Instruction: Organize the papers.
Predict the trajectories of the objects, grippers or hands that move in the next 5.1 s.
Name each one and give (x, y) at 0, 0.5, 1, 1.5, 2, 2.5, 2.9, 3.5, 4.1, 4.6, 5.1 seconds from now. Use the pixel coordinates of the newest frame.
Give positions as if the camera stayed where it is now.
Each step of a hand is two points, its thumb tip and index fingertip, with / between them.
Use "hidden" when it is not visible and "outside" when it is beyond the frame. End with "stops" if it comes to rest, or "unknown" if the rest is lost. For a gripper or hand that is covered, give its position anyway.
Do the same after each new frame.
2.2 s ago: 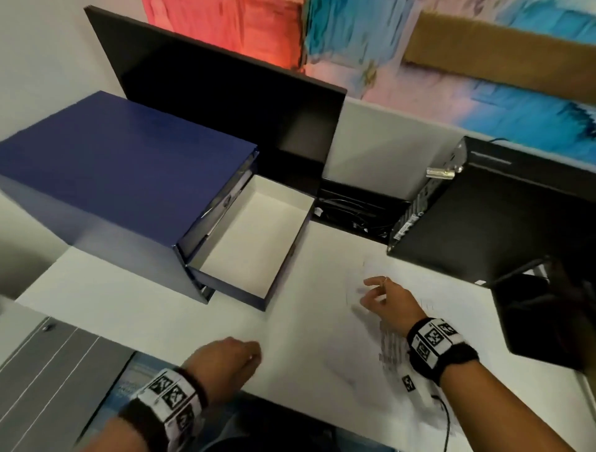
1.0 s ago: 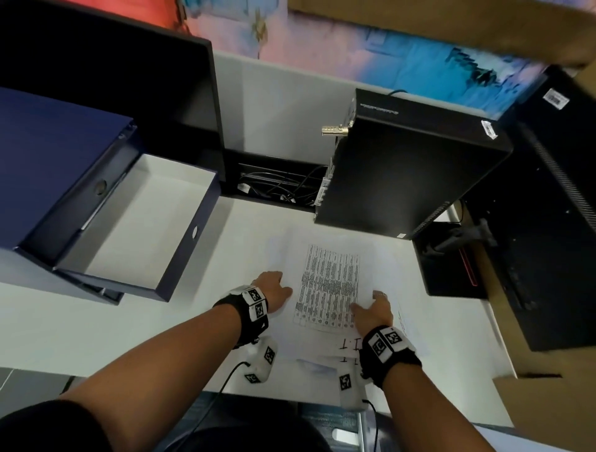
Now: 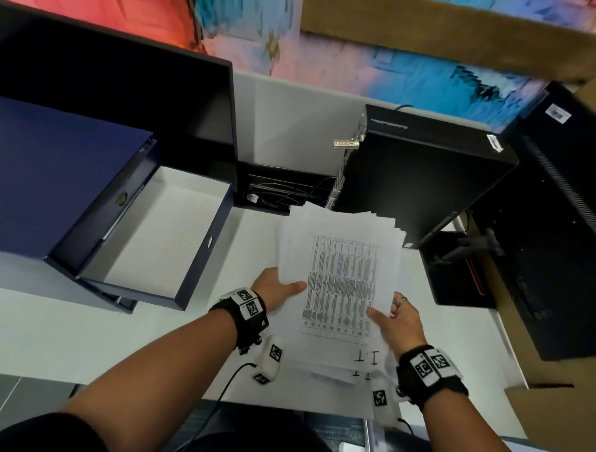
stack of printed white papers: (340, 287) (304, 277) (299, 281) (294, 293) (309, 288) (307, 284) (352, 223) (328, 245) (308, 237) (307, 245) (303, 248)
left hand: (307, 282)/(297, 278) (275, 260)/(260, 266) (272, 267)/(251, 271) (263, 282)/(243, 277) (262, 283)/(250, 281) (271, 286)/(262, 266) (290, 241)/(290, 225) (284, 243)/(280, 238) (267, 233)/(260, 225) (268, 243)/(261, 234) (266, 248)/(263, 241)
right hand: (367, 309)/(373, 295) (353, 325)/(395, 305) (364, 322)/(397, 314) (405, 281)/(415, 271) (408, 244)/(415, 232) (343, 306)/(364, 292) (384, 244)/(401, 265) (360, 291)/(395, 279) (347, 323)/(397, 305) (345, 322)/(367, 313) (341, 312)/(363, 308)

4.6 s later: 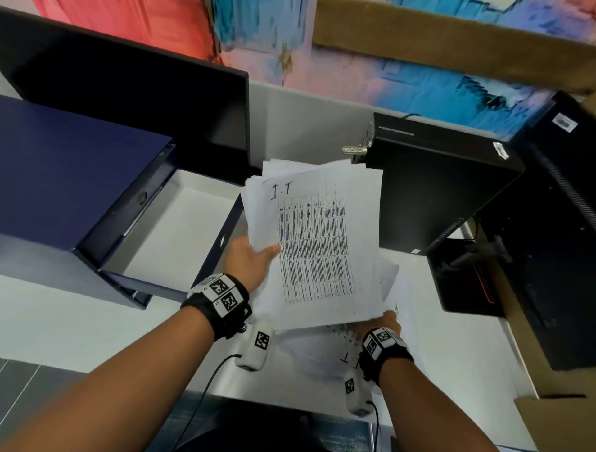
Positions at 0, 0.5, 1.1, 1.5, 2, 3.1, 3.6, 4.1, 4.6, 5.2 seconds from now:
stack of printed white papers: (315, 245) (311, 249) (305, 275) (306, 301) (304, 295) (300, 288) (315, 300) (307, 298) (302, 297) (301, 295)
left hand: (278, 243)/(271, 235) (276, 248)/(273, 241) (270, 272)/(264, 271) (270, 292)/(244, 283) (268, 295)/(257, 284) (261, 292)/(255, 279) (271, 272)/(247, 271) (270, 298)/(256, 274) (266, 296)/(251, 273) (263, 296)/(249, 271)
right hand: (352, 326)/(373, 317) (348, 315)/(369, 312) (404, 307)/(407, 307) (427, 274)/(439, 270) (342, 303)/(360, 294) (442, 268)/(444, 266) (367, 323)/(389, 323) (380, 318)/(388, 319) (374, 320)/(393, 318) (397, 310)/(402, 302)

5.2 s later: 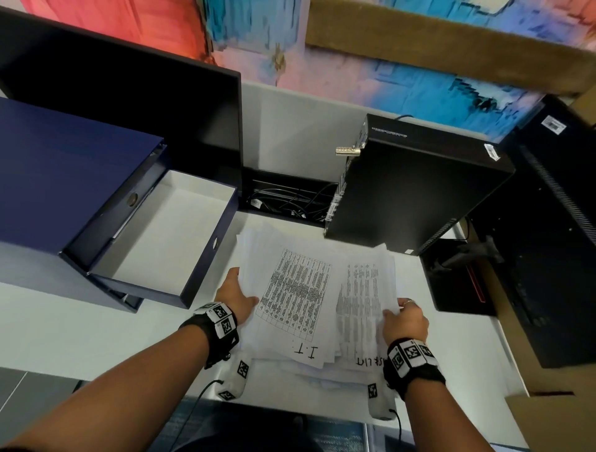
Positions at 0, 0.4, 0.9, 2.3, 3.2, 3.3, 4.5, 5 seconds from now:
stack of printed white papers: (295, 296) (297, 297) (298, 296) (342, 237) (298, 242) (296, 244) (317, 297) (305, 304)
left hand: (257, 297)/(243, 272) (259, 299)/(245, 272) (259, 299)/(248, 275) (290, 246)/(293, 231) (269, 251)/(269, 252) (268, 254)/(268, 249) (259, 273)/(253, 290) (266, 300)/(259, 296)
right hand: (390, 311)/(395, 302) (446, 238)/(442, 229) (407, 235)/(399, 226) (366, 260)/(373, 254) (396, 312)/(436, 301) (394, 314)/(432, 297) (357, 294)/(369, 286) (363, 322)/(390, 328)

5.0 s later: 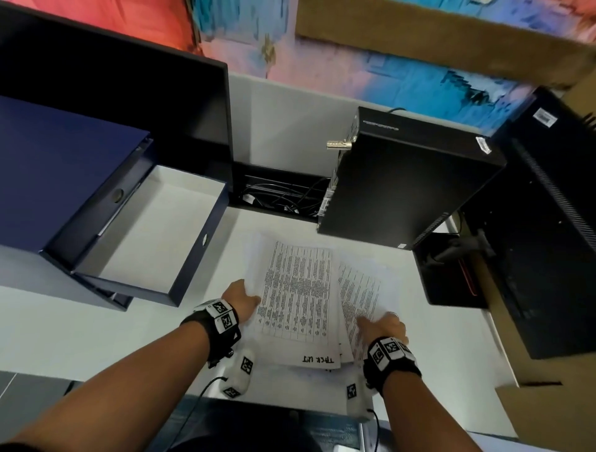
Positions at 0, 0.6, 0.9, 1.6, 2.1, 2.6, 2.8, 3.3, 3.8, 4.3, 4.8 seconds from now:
stack of printed white papers: (298, 300) (296, 300) (297, 297) (296, 304) (294, 302) (309, 293) (312, 290) (297, 291) (346, 232) (344, 238) (326, 231)
left hand: (259, 296)/(251, 292) (255, 295)/(248, 289) (255, 296)/(247, 290) (256, 293)/(246, 290) (252, 292)/(243, 287) (255, 292)/(244, 284) (255, 288)/(244, 285) (262, 285)/(259, 268) (281, 238)/(286, 216) (278, 235)/(282, 217) (277, 244)/(273, 222)
right hand: (356, 317)/(383, 322) (399, 285)/(406, 282) (433, 243)/(434, 240) (350, 315)/(388, 312) (397, 290)/(411, 288) (393, 262)/(399, 260) (378, 251)/(385, 251) (322, 299)/(352, 283) (376, 245)/(389, 233) (365, 260)/(372, 246) (354, 262)/(366, 252)

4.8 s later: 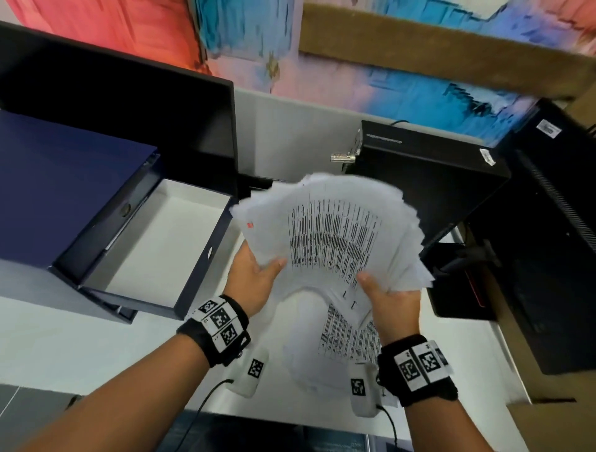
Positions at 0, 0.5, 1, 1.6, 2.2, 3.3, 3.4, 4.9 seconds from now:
stack of printed white papers: (331, 244) (330, 275) (313, 253) (303, 259) (300, 312) (293, 324) (293, 323) (296, 320)
left hand: (282, 257)/(278, 235) (291, 276)/(285, 260) (276, 251)/(275, 245) (265, 260)/(265, 258) (266, 299)/(238, 295) (254, 306)/(244, 302) (256, 306)/(243, 300) (254, 303)/(240, 299)
right hand: (359, 275)/(372, 265) (346, 302)/(360, 291) (351, 342)/(402, 326) (373, 334)/(384, 332) (426, 264)/(434, 256) (355, 321)/(391, 324) (355, 322)/(387, 322) (364, 326)/(400, 326)

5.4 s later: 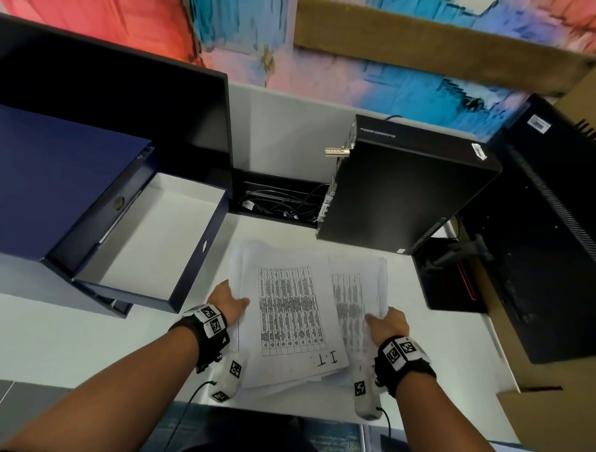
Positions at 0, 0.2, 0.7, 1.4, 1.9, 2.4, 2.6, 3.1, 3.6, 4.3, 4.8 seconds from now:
stack of printed white papers: (291, 312) (292, 312) (290, 313) (286, 309) (288, 310) (288, 308) (309, 305) (310, 301) (324, 286) (331, 261) (321, 255)
left hand: (247, 298)/(231, 290) (247, 298)/(232, 290) (246, 299)/(234, 290) (249, 296)/(229, 287) (250, 298)/(228, 283) (253, 294)/(231, 275) (262, 295)/(241, 277) (275, 283)/(254, 280) (283, 277)/(279, 259) (283, 251)/(288, 239) (283, 256)/(269, 236)
right hand: (365, 316)/(379, 318) (369, 312)/(384, 314) (409, 276)/(419, 276) (361, 316)/(396, 319) (350, 317)/(369, 319) (416, 257)/(429, 242) (385, 287)/(389, 277) (344, 309)/(363, 292) (346, 291)/(374, 276) (367, 267)/(374, 264) (355, 271)/(359, 263)

